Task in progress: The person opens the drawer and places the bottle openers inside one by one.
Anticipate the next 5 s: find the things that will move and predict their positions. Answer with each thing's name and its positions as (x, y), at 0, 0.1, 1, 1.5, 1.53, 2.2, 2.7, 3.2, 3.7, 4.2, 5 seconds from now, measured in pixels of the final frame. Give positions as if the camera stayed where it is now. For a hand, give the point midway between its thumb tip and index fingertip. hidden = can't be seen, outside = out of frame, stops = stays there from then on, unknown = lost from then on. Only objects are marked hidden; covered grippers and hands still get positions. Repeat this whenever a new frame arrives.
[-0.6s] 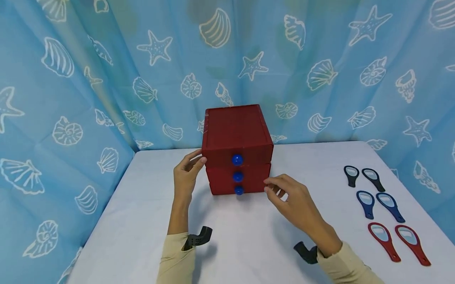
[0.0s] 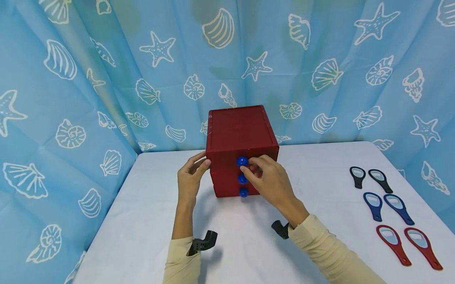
red top drawer with blue knob: (242, 159) (242, 159) (244, 167) (245, 175) (245, 176) (246, 183) (248, 188) (249, 195) stops
right hand: (248, 168) (247, 168) (248, 177) (250, 186) (250, 187) (251, 196) (252, 201) (253, 207) (265, 213) (342, 222) (406, 258)

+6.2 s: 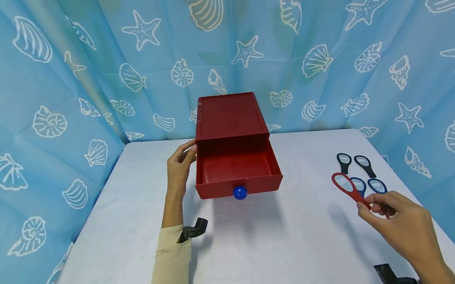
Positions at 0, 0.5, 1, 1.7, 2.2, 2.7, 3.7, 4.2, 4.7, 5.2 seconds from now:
red bottle opener: (350, 189) (318, 165) (276, 155) (249, 177) stops
red bottle opener: (401, 226) (401, 226) (401, 226) (401, 226) (401, 226) (403, 225) (404, 224) (401, 223) (389, 205) (361, 189)
right hand: (360, 204) (332, 180) (292, 167) (283, 168) (321, 185) (362, 203) (409, 235) (407, 237) (394, 218) (368, 199)

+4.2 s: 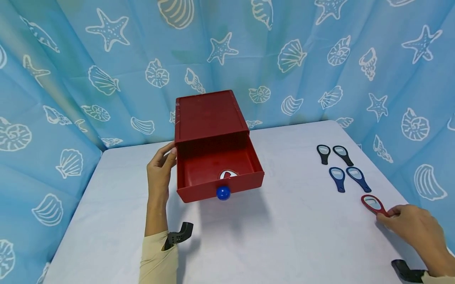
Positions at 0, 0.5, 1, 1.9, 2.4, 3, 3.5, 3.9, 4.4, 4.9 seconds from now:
red top drawer with blue knob: (222, 185) (222, 185) (222, 185) (222, 185) (222, 185) (222, 185) (222, 185) (222, 184) (221, 180) (219, 169)
red bottle opener: (376, 207) (364, 191) (337, 179) (286, 161) (256, 157) (240, 164) (233, 171) stops
right hand: (382, 220) (369, 203) (344, 188) (298, 171) (269, 166) (258, 163) (245, 194) (232, 199) (228, 193) (227, 181)

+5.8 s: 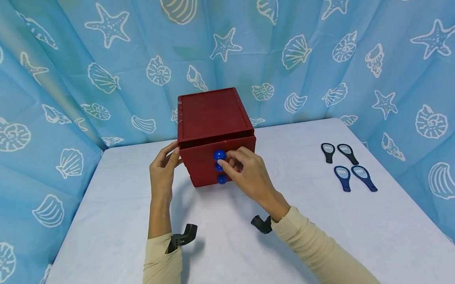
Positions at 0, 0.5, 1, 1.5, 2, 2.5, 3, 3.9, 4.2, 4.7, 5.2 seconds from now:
red middle drawer with blue knob: (218, 168) (218, 168) (218, 168) (220, 164) (220, 166) (221, 171) (223, 176) (225, 185) (226, 187) (228, 195) (229, 199)
right hand: (227, 162) (226, 157) (225, 155) (229, 169) (226, 172) (228, 179) (230, 185) (232, 195) (233, 198) (235, 204) (236, 208)

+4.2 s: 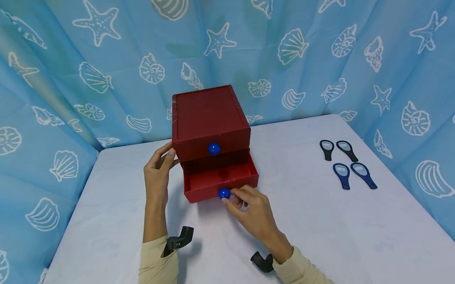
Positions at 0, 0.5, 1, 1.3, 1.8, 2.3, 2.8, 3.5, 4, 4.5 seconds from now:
red middle drawer with blue knob: (223, 188) (224, 196) (226, 200) (227, 202) (228, 206) (232, 211) stops
blue bottle opener: (342, 175) (342, 175) (342, 175) (342, 175) (342, 175) (342, 175) (342, 175) (346, 174) (344, 175) (329, 169)
right hand: (230, 198) (231, 205) (233, 209) (234, 212) (236, 216) (252, 218) (303, 185) (346, 180) (348, 185) (337, 180)

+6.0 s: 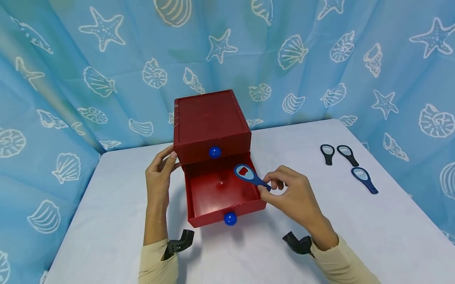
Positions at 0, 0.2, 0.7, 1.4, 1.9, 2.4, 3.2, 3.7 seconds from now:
blue bottle opener: (250, 177) (243, 176) (238, 195) stops
blue bottle opener: (364, 179) (364, 179) (364, 179) (364, 179) (364, 179) (376, 175) (359, 164) (328, 164)
right hand: (264, 187) (257, 185) (263, 173) (320, 157) (366, 174) (368, 187) (352, 175) (323, 174)

